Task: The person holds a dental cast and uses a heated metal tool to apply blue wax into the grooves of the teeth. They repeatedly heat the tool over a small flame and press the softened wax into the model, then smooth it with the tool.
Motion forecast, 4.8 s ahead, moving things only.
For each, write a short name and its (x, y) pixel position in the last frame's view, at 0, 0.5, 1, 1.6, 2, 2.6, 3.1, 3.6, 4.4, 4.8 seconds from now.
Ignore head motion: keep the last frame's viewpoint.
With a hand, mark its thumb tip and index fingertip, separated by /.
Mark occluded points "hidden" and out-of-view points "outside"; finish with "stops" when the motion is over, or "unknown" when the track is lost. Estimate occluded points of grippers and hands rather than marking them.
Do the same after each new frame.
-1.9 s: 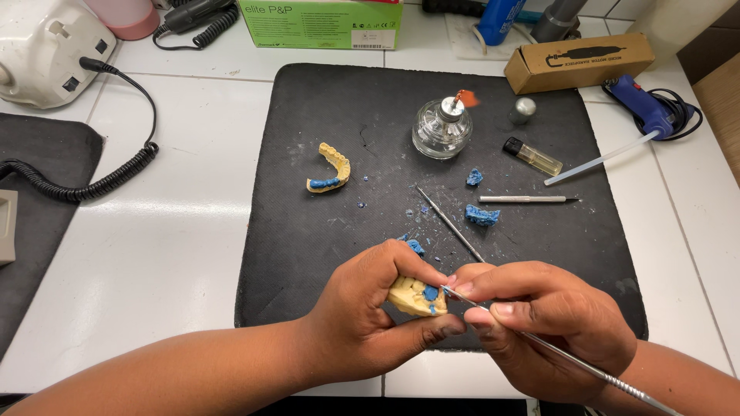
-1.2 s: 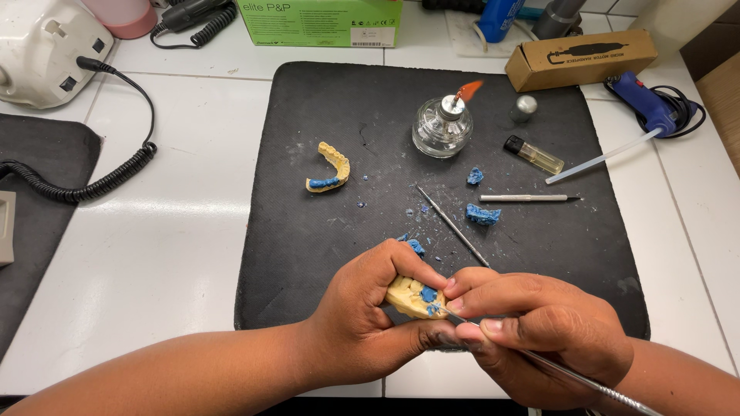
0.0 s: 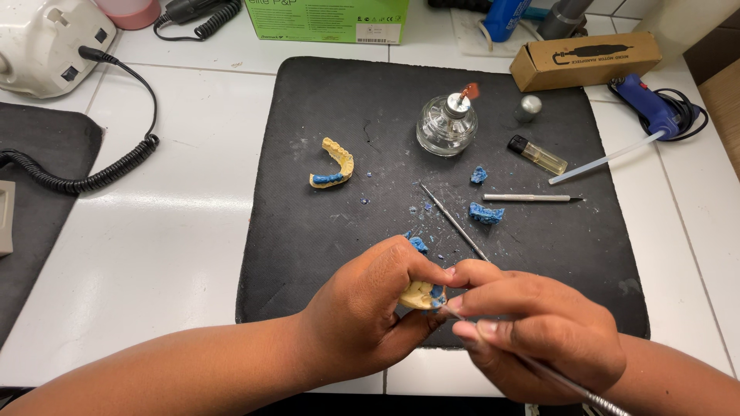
left hand: (449, 317)/(439, 283) (445, 311)/(442, 274) (442, 309)/(441, 272) (450, 297)/(442, 237) (431, 279)/(420, 221) (422, 314)/(431, 243) (391, 333)/(445, 252) (413, 328)/(457, 255) (432, 301)/(437, 264) (420, 322)/(431, 266)
right hand: (459, 332)/(489, 329) (455, 314)/(482, 308) (450, 322)/(483, 319) (487, 285)/(482, 259) (477, 281)/(472, 265) (481, 287)/(478, 273) (444, 312)/(463, 298) (443, 307)/(474, 304) (477, 309)/(491, 285) (472, 315)/(477, 294)

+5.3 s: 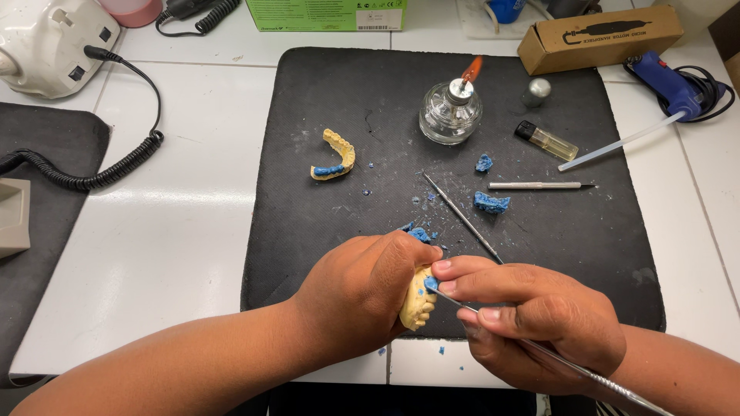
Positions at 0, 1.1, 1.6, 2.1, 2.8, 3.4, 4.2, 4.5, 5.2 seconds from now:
craft scalpel with silver handle: (541, 185) (541, 185) (541, 185) (541, 185) (541, 185) (546, 174) (414, 289) stops
left hand: (438, 301)/(429, 258) (431, 297)/(435, 262) (447, 297)/(427, 256) (433, 281)/(411, 271) (433, 277)/(409, 258) (425, 240)/(412, 201) (418, 257)/(419, 220) (410, 266)/(429, 214) (418, 277)/(438, 222)
right hand: (463, 324)/(482, 312) (475, 337)/(493, 327) (488, 269)/(506, 254) (460, 300)/(480, 290) (486, 268)/(498, 268) (549, 203)/(564, 196) (565, 239)/(556, 219) (455, 267)/(467, 239) (421, 299)/(434, 279)

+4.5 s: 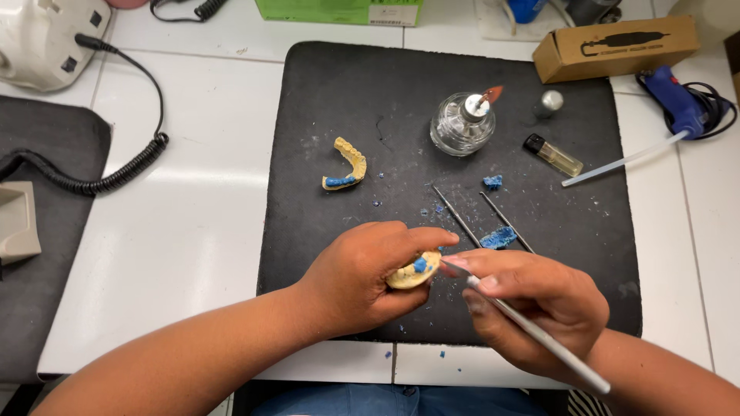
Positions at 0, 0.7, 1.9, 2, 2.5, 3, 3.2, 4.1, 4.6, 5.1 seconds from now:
left hand: (426, 288)/(450, 242) (435, 302)/(460, 255) (443, 310)/(452, 263) (444, 311)/(450, 265) (440, 311)/(456, 261) (444, 313)/(453, 260) (440, 315)/(455, 263) (433, 312)/(450, 224) (438, 307)/(450, 243) (443, 314)/(447, 248)
right hand: (472, 296)/(488, 277) (439, 324)/(455, 312) (424, 322)/(457, 330) (424, 323)/(455, 330) (436, 328)/(453, 323) (430, 323)/(453, 323) (420, 328)/(455, 333) (466, 287)/(485, 272) (429, 330)/(461, 330) (429, 330)/(458, 329)

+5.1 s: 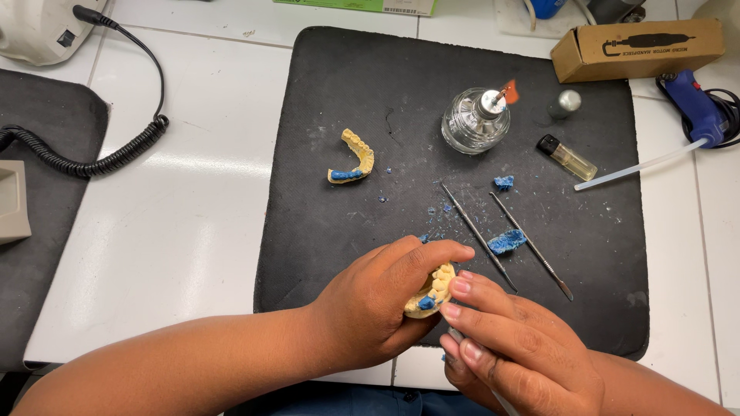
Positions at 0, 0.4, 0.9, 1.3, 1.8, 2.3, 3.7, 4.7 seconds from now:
left hand: (454, 319)/(464, 251) (457, 321)/(465, 253) (456, 323)/(464, 262) (458, 322)/(464, 264) (452, 320)/(464, 263) (453, 320)/(465, 263) (441, 325)/(466, 285) (454, 330)/(461, 295)
right hand: (440, 337)/(473, 338) (438, 335)/(473, 340) (441, 337)/(469, 346) (440, 333)/(473, 347) (448, 346)/(483, 349) (444, 337)/(472, 341) (470, 340)/(496, 332) (532, 299)/(522, 274)

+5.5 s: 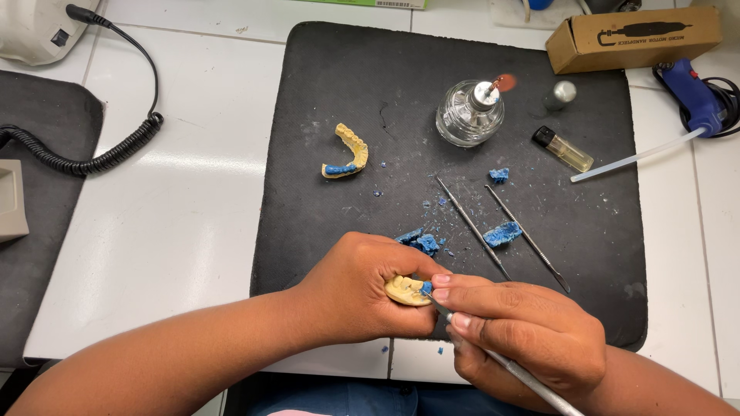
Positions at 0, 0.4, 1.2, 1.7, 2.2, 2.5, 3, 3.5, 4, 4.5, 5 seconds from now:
left hand: (439, 320)/(445, 287) (440, 321)/(443, 289) (435, 325)/(446, 299) (437, 327)/(446, 301) (439, 327)/(445, 297) (438, 324)/(444, 297) (431, 334)/(441, 312) (430, 346)/(437, 325) (431, 346)/(436, 325) (428, 349)/(439, 330) (427, 352)/(437, 332)
right hand: (455, 327)/(463, 315) (454, 328)/(457, 316) (454, 329)/(460, 325) (458, 333)/(476, 335) (450, 333)/(463, 329) (452, 329)/(461, 328) (451, 338)/(465, 338) (456, 341)/(475, 346) (455, 337)/(469, 344) (460, 343)/(477, 351) (463, 343)/(484, 354)

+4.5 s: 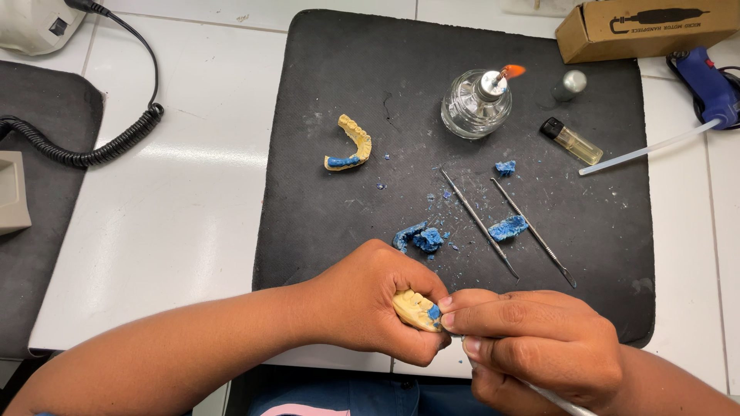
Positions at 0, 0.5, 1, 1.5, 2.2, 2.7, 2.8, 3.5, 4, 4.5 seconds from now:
left hand: (433, 345)/(444, 325) (432, 348)/(442, 328) (453, 299)/(445, 255) (453, 292)/(448, 248) (444, 281)/(436, 243) (441, 279)/(434, 246) (441, 279)/(436, 243) (439, 279)/(420, 267) (435, 291)/(424, 276) (446, 283)/(453, 246)
right hand: (467, 339)/(485, 347) (470, 339)/(492, 351) (503, 301)/(512, 291) (490, 303)/(501, 295) (478, 300)/(487, 287) (469, 296)/(477, 288) (468, 300)/(477, 295) (502, 335)/(483, 293) (499, 271)/(496, 243) (546, 265)/(521, 235)

